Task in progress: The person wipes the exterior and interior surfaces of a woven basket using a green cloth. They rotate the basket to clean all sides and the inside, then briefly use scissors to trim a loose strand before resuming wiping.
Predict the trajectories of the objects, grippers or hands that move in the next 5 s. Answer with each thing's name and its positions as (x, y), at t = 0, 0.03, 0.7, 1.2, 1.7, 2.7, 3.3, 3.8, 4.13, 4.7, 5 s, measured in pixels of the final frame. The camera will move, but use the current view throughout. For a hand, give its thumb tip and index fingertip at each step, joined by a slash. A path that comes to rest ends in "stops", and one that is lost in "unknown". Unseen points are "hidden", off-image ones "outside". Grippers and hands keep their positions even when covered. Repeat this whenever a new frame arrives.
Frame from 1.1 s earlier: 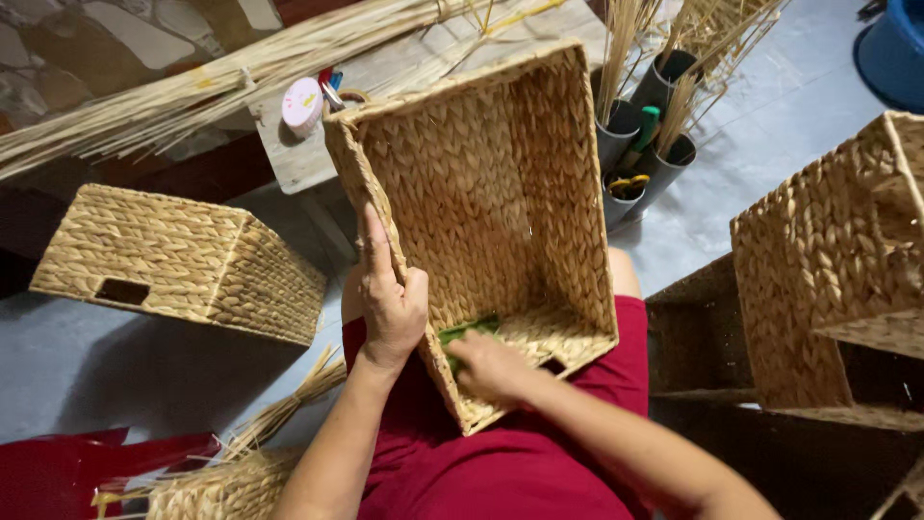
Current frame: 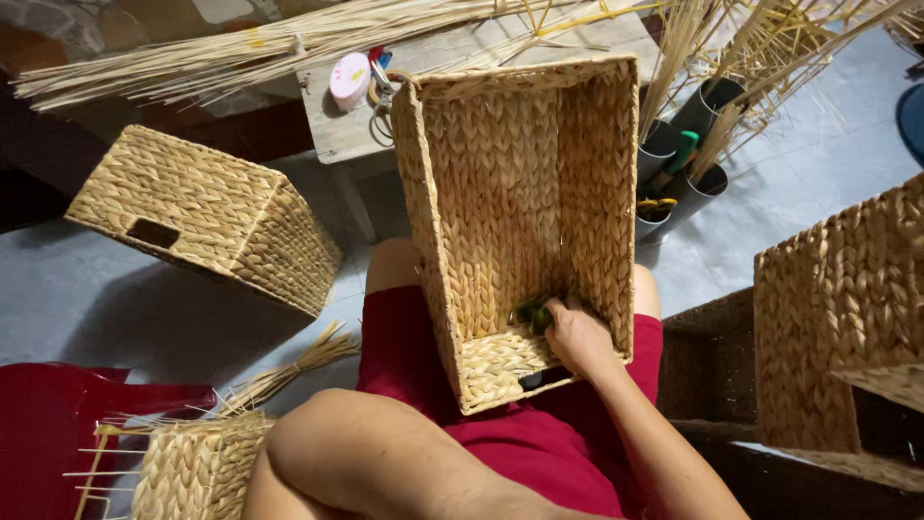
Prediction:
rectangular woven basket: (520, 228) (519, 227) (521, 227) (521, 226) (510, 225) (523, 233) (530, 289) (540, 283) (533, 282) (539, 278) (541, 278)
green cloth: (536, 312) (535, 311) (534, 314) (534, 315) (515, 327) (538, 267) (520, 327) (426, 330) (590, 309) (499, 318) (574, 308)
right hand: (552, 326)/(550, 306) (552, 325)/(550, 306) (551, 325)/(549, 306) (550, 330)/(549, 306) (524, 334)/(524, 318) (553, 272)/(552, 247) (515, 336)/(524, 325) (421, 354)/(415, 329) (586, 316)/(585, 303) (529, 342)/(505, 322) (568, 334)/(571, 323)

